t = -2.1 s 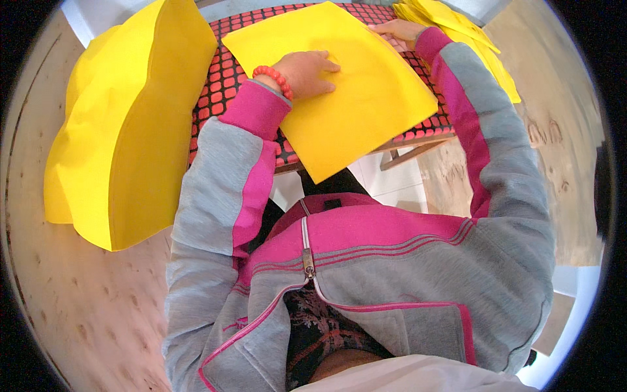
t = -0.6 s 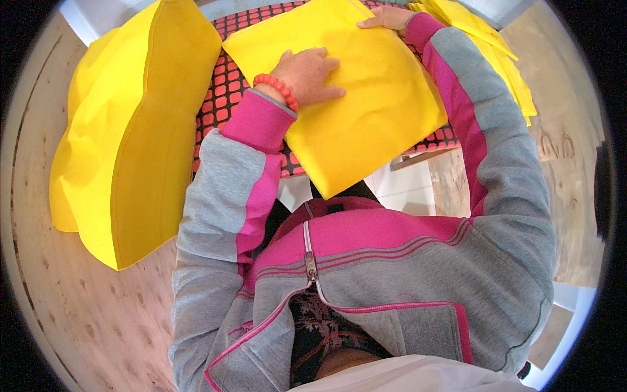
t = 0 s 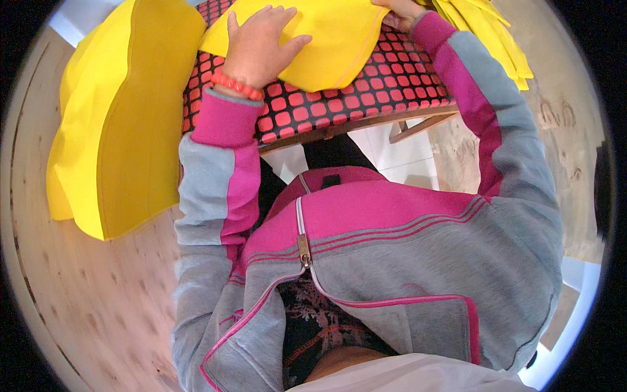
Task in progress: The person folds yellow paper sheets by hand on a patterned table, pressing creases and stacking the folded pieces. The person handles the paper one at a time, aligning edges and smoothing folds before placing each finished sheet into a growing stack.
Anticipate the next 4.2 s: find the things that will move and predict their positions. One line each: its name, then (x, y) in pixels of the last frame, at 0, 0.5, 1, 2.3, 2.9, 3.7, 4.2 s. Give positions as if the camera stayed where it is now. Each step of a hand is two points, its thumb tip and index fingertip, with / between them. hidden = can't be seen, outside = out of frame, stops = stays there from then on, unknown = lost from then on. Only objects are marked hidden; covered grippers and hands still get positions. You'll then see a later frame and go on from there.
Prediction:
yellow paper sheet: (309, 24) (305, 56) (323, 60) (316, 46) (320, 43) (308, 45) (302, 45)
left hand: (303, 37)/(290, 8) (339, 89)/(331, 67) (315, 102)/(315, 99) (225, 90)/(226, 94) (224, 80)/(219, 78) (219, 88)/(204, 66) (359, 95)/(343, 55)
right hand: (371, 2)/outside (379, 46)/(372, 42) (391, 169)/(384, 159) (419, 53)/(406, 47) (403, 40)/(407, 33) (405, 43)/(410, 26) (407, 42)/(409, 27)

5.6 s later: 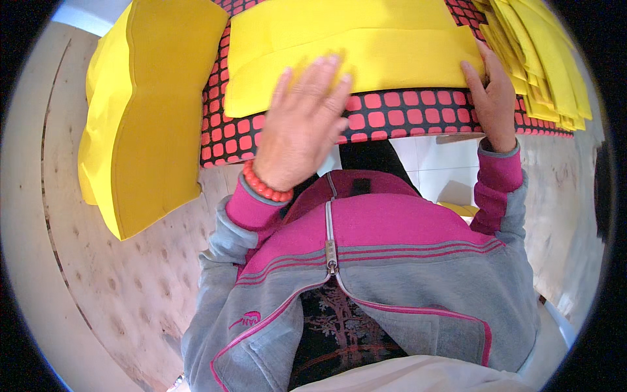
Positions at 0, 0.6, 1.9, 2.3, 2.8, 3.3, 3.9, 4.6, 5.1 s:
left hand: (340, 124)/(347, 79) (385, 146)/(388, 86) (380, 135)/(373, 75) (383, 138)/(374, 73) (364, 137)/(367, 78) (362, 144)/(375, 75) (397, 159)/(390, 82) (312, 130)/(274, 75) (369, 136)/(370, 85)
right hand: (466, 63)/(476, 40) (466, 58)/(473, 37) (465, 47)/(473, 32) (469, 51)/(477, 35) (341, 114)/(354, 73) (441, 112)/(473, 81) (405, 104)/(401, 70) (404, 106)/(403, 71) (331, 122)/(338, 74)

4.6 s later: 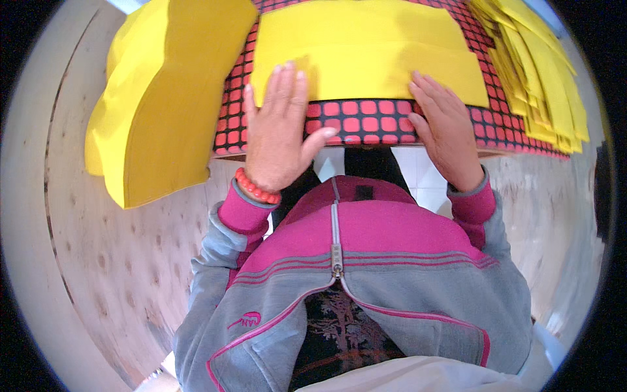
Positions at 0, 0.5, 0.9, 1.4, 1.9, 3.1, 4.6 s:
yellow paper sheet: (364, 51) (376, 49) (373, 53) (377, 51) (372, 51) (390, 40) (373, 102)
left hand: (326, 129)/(299, 73) (378, 141)/(384, 94) (302, 127)/(280, 79) (360, 122)/(354, 72) (324, 120)/(309, 71) (358, 69)/(356, 59) (348, 153)/(358, 132)
right hand: (413, 116)/(415, 85) (346, 123)/(357, 80) (441, 120)/(467, 90) (379, 113)/(389, 81) (449, 111)/(467, 79) (481, 130)/(474, 108) (396, 214)/(406, 182)

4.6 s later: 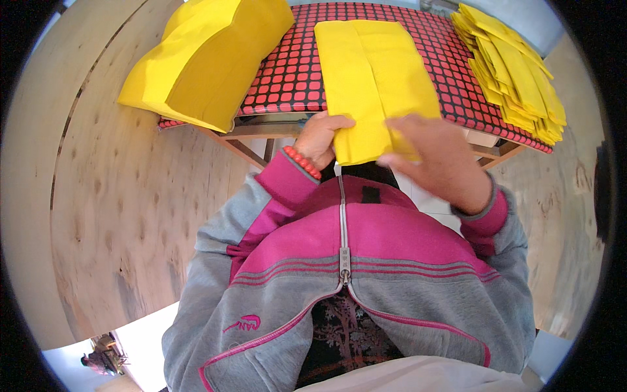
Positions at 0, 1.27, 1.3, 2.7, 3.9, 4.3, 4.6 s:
yellow paper sheet: (374, 83) (380, 63) (378, 64) (376, 66) (376, 63) (372, 63) (378, 61)
left hand: (353, 120)/(362, 110) (350, 105)/(357, 71) (350, 107)/(355, 71) (292, 92)/(299, 87) (292, 73)/(290, 69) stops
right hand: (392, 159)/(399, 129) (365, 87)/(366, 83) (365, 87)/(366, 83) (459, 109)/(451, 95) (452, 78)/(452, 68) (453, 78)/(456, 63) (451, 80)/(456, 63)

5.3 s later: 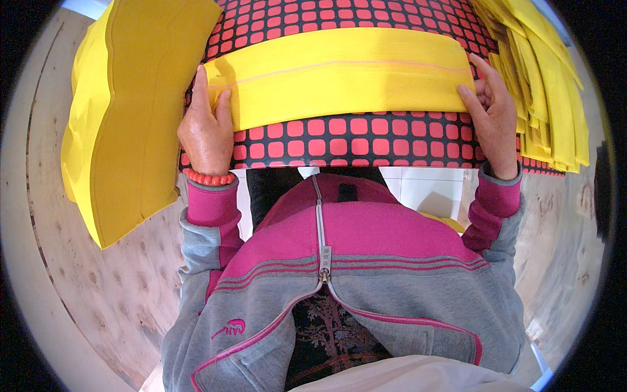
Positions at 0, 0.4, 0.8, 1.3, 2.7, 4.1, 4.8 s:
yellow paper sheet: (343, 72) (340, 73) (332, 75) (346, 74) (327, 72) (322, 77) (331, 69)
left hand: (223, 92)/(201, 69) (271, 95)/(258, 54) (394, 121)/(386, 62) (387, 121)/(388, 65) (384, 107)/(385, 69) (278, 143)/(260, 128) (370, 64)/(354, 32)
right hand: (462, 88)/(468, 58) (461, 87)/(466, 58) (462, 86)/(467, 58) (474, 91)/(489, 68) (389, 54)/(373, 28) (367, 86)/(368, 31) (365, 79)/(367, 29)

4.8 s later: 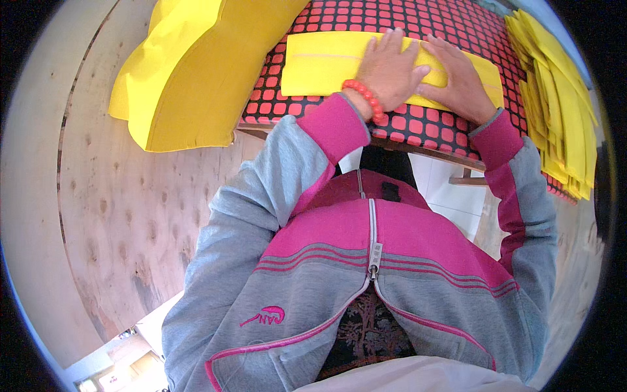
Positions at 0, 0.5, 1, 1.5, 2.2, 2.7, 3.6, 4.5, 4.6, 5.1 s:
yellow paper sheet: (394, 69) (402, 69) (404, 69) (404, 69) (401, 70) (393, 69) (372, 137) (396, 81) (399, 78) (397, 49)
left hand: (427, 70)/(417, 43) (401, 76)/(392, 39) (347, 59)/(327, 28) (392, 72)/(384, 42) (408, 75)/(404, 42) (363, 124)/(364, 95) (369, 145)/(384, 130) (387, 18)/outside (387, 42)/(393, 20) (373, 65)/(377, 64)
right hand: (419, 84)/(427, 43) (382, 47)/(395, 34) (474, 73)/(480, 56) (416, 54)/(416, 40) (417, 51)/(416, 37) (481, 66)/(482, 50) (433, 162)/(424, 168) unknown

